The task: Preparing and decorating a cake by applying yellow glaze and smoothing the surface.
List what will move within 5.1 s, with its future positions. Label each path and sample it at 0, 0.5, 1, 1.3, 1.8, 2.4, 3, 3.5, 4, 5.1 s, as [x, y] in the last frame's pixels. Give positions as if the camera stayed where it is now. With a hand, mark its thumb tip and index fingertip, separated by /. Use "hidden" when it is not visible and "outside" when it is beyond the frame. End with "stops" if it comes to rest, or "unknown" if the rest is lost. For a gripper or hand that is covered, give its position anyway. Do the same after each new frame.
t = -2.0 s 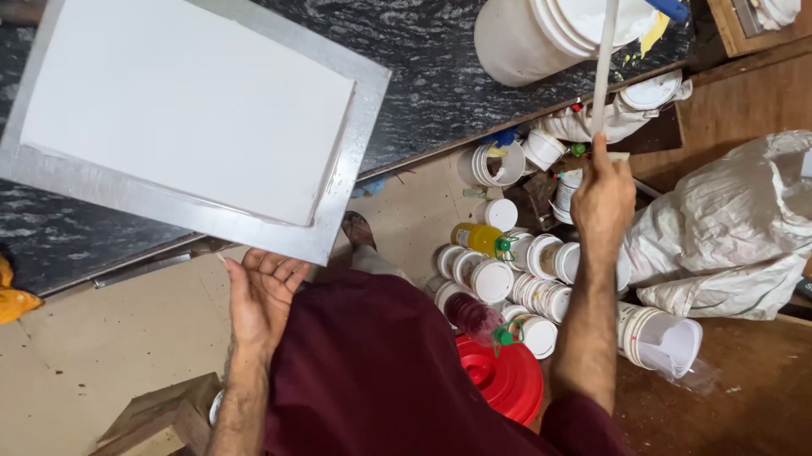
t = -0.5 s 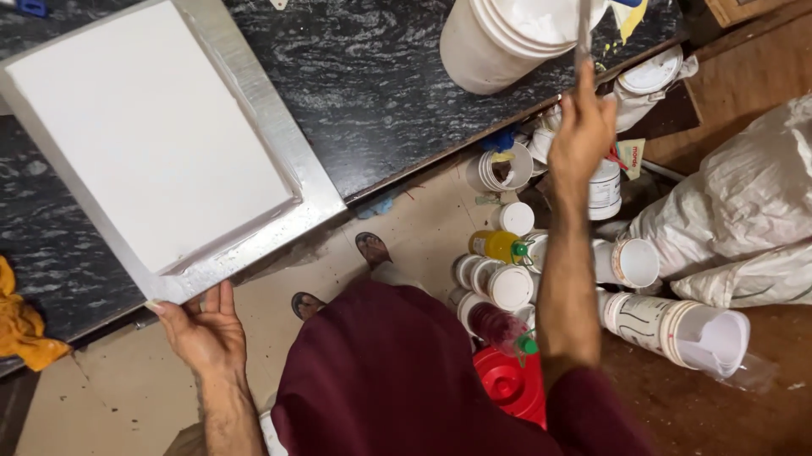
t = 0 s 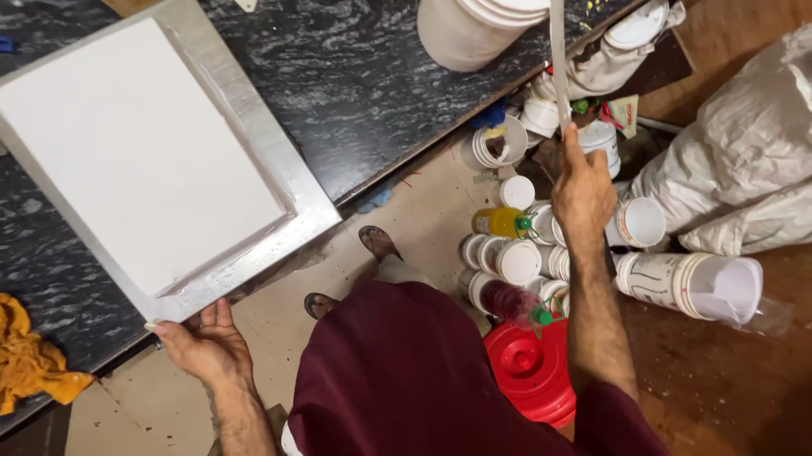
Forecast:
white frosted rectangular cake on silver board: [142, 157] [158, 116] [200, 102] [187, 104] [190, 102] [187, 98] [198, 98] [201, 131] [206, 133] [213, 153]
long knife with black handle: [562, 101] [478, 151] [406, 24] outside [386, 46] stops
cream triangular serrated scraper: hidden hidden hidden hidden outside outside [350, 31] outside hidden [321, 106]
left hand: [153, 327]/[158, 296] [172, 289]/[173, 264] [196, 254]/[198, 232] [196, 253]/[198, 235] [186, 259]/[194, 243] [177, 258]/[187, 238] [159, 259]/[174, 240] [162, 262]/[177, 243] [189, 254]/[198, 238] [197, 251]/[202, 234]
right hand: [564, 161]/[570, 126] [488, 173]/[476, 156] [412, 54]/[405, 32] [371, 30]/[364, 8] outside outside [367, 34]/[373, 28] outside outside [361, 124]/[348, 105]

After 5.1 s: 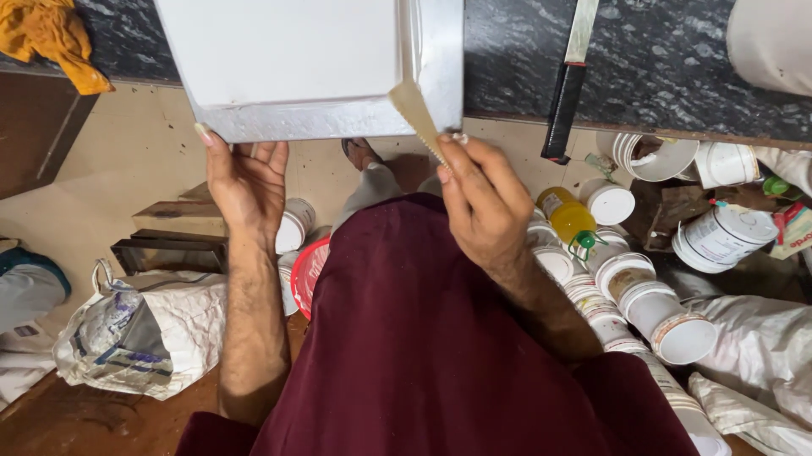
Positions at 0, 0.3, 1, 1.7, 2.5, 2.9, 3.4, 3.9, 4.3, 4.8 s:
white frosted rectangular cake on silver board: [292, 25] [311, 28] [262, 23] [270, 9] [303, 31] [307, 38] [306, 42] [295, 76] [262, 14] [299, 5]
cream triangular serrated scraper: [416, 111] [471, 54] [454, 12] [628, 169] [720, 64] outside outside [432, 177] outside [766, 151]
left hand: [201, 136]/[229, 106] [284, 180]/[313, 153] [342, 200]/[330, 142] [392, 205]/[388, 144] [285, 232]/[266, 187] [296, 240]/[276, 191] [303, 235]/[288, 184] [313, 230]/[300, 178] [342, 252]/[348, 197] [320, 225]/[307, 166]
right hand: [443, 163]/[445, 139] [490, 112]/[492, 84] [455, 73]/[469, 32] [652, 233]/[669, 217] [712, 133]/[725, 120] outside [464, 59]/[478, 30] [458, 217]/[465, 204] [801, 235]/outside [788, 209]/[799, 197]

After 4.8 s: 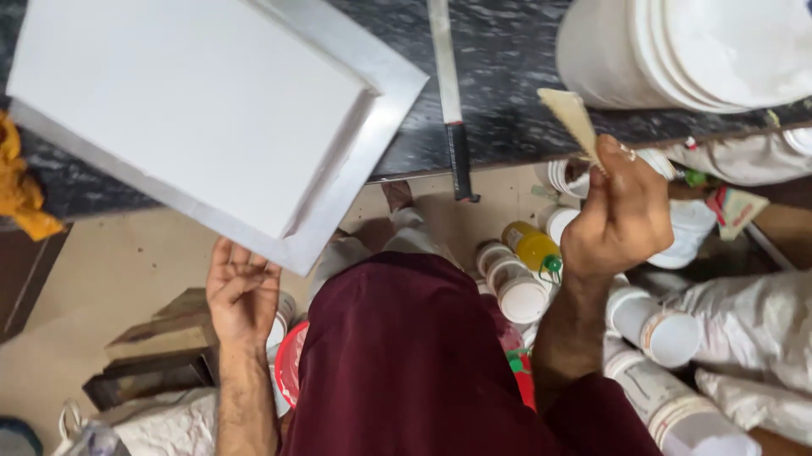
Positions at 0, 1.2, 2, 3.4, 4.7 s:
white frosted rectangular cake on silver board: [197, 95] [194, 110] [202, 80] [201, 84] [236, 54]
cream triangular serrated scraper: [571, 118] [361, 163] [653, 125] [325, 157] [543, 95]
left hand: [258, 279]/[235, 227] [275, 240]/[254, 192] [315, 262]/[319, 214] [252, 256]/[239, 209] [262, 236]/[248, 208]
right hand: [604, 156]/[605, 145] [379, 188]/[376, 168] [682, 170]/[688, 151] [337, 195]/[336, 172] [579, 142]/[564, 126]

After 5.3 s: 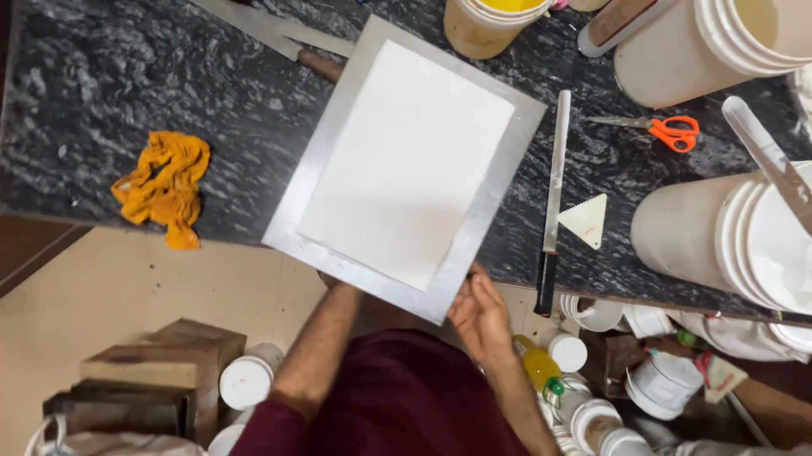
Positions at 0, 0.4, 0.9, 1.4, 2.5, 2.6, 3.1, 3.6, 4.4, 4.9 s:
white frosted rectangular cake on silver board: [406, 165] [413, 174] [281, 150] [286, 146] [337, 219] [344, 200] [369, 209] [391, 216] stops
left hand: [380, 211]/[364, 195] [296, 192]/[280, 180] [228, 211]/[212, 201] [210, 243]/[193, 232] [428, 286]/[416, 265] [432, 276]/[420, 258] [420, 275]/[405, 265] [369, 323]/[363, 313] [478, 320]/[472, 315] [455, 340]/[454, 341]
right hand: [477, 275]/[462, 259] [440, 264]/[439, 250] [329, 211]/[322, 199] [361, 212]/[350, 204] [565, 413]/[569, 409] [579, 404]/[587, 390] [597, 363]/[602, 342] [551, 346]/[544, 320] [535, 191]/[541, 184] unknown

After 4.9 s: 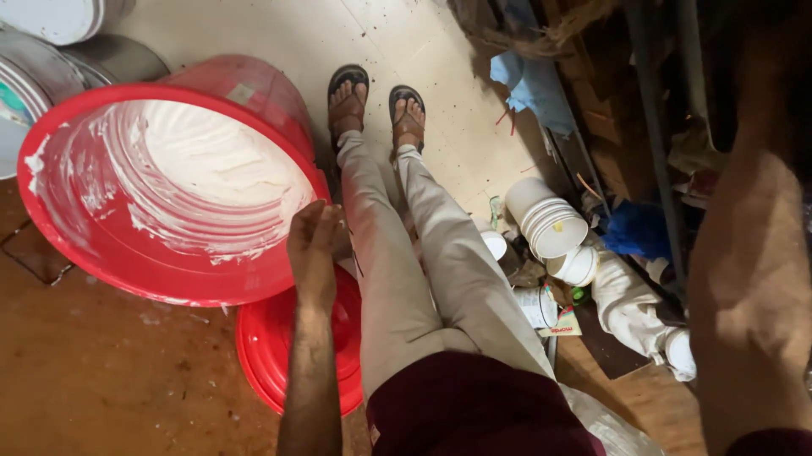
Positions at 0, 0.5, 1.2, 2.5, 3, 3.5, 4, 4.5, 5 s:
left hand: [327, 211]/[324, 203] [338, 193]/[333, 180] [370, 138]/[364, 117] outside outside outside outside [685, 372]/[696, 323] [652, 187]/[663, 126]

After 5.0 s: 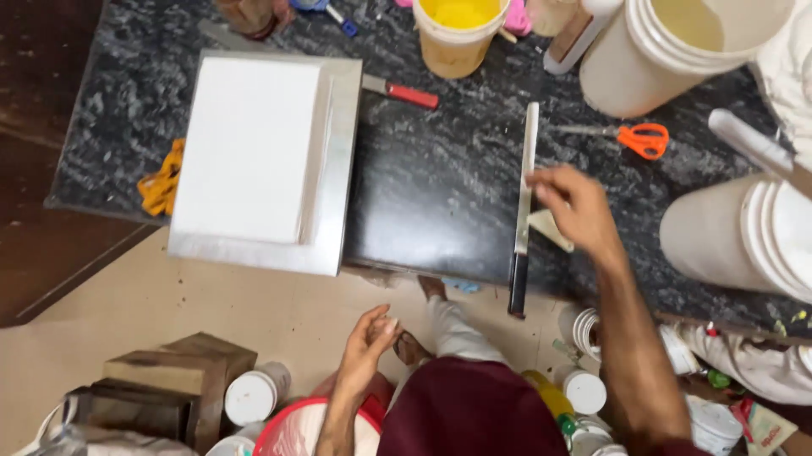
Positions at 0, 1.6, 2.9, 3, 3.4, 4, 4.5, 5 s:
white frosted rectangular cake on silver board: [254, 152] [294, 190] [276, 179] [276, 179] [276, 179] [276, 179] [276, 179] [284, 214]
orange cloth: [162, 181] [162, 181] [114, 206] [112, 202] [206, 320] [164, 302] [149, 211] [149, 211]
dark rectangular scraper card: hidden hidden [345, 314] [314, 329] [250, 335] [217, 362] [405, 232] [397, 159]
left hand: [388, 328]/[386, 308] [368, 317]/[353, 303] [168, 222]/[152, 208] [167, 206]/[155, 193] [219, 305]/[225, 298] [138, 296]/[158, 285] [162, 265]/[203, 246] [234, 306]/[250, 290]

